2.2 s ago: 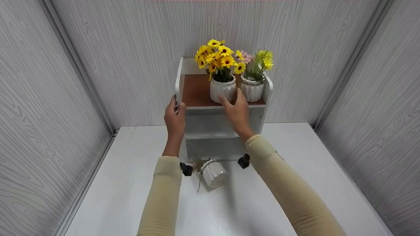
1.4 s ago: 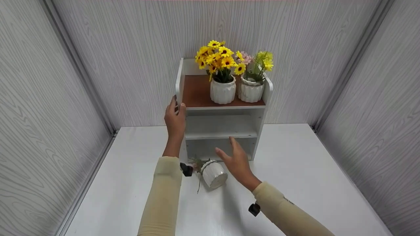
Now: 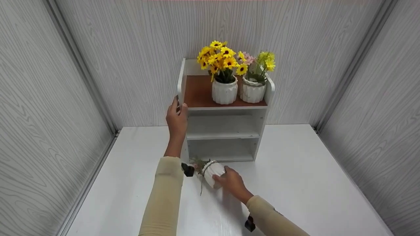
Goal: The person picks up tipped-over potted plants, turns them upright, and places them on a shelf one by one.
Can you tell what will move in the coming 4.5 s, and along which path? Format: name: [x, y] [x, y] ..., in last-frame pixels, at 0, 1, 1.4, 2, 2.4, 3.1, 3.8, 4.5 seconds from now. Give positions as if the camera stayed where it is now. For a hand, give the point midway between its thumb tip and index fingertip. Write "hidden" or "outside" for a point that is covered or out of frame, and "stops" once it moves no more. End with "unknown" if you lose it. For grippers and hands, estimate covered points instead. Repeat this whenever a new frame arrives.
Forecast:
white pot with pink flowers: [213, 173] [217, 174] [219, 175] [222, 180] stops
right hand: [216, 169] [220, 171] [222, 173] [224, 181] [224, 182] [226, 182] [226, 176] [223, 175]

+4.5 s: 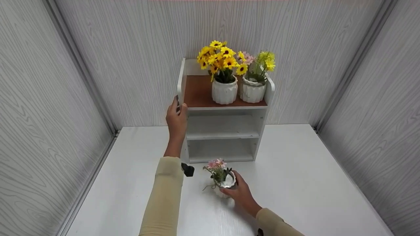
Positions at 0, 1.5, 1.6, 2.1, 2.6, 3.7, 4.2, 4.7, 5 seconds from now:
white pot with pink flowers: [223, 182] [222, 144] [220, 138] [208, 112] [201, 103] [198, 94] [196, 91] stops
right hand: [223, 175] [221, 136] [219, 130] [208, 103] [199, 93] [195, 83] [193, 80] stops

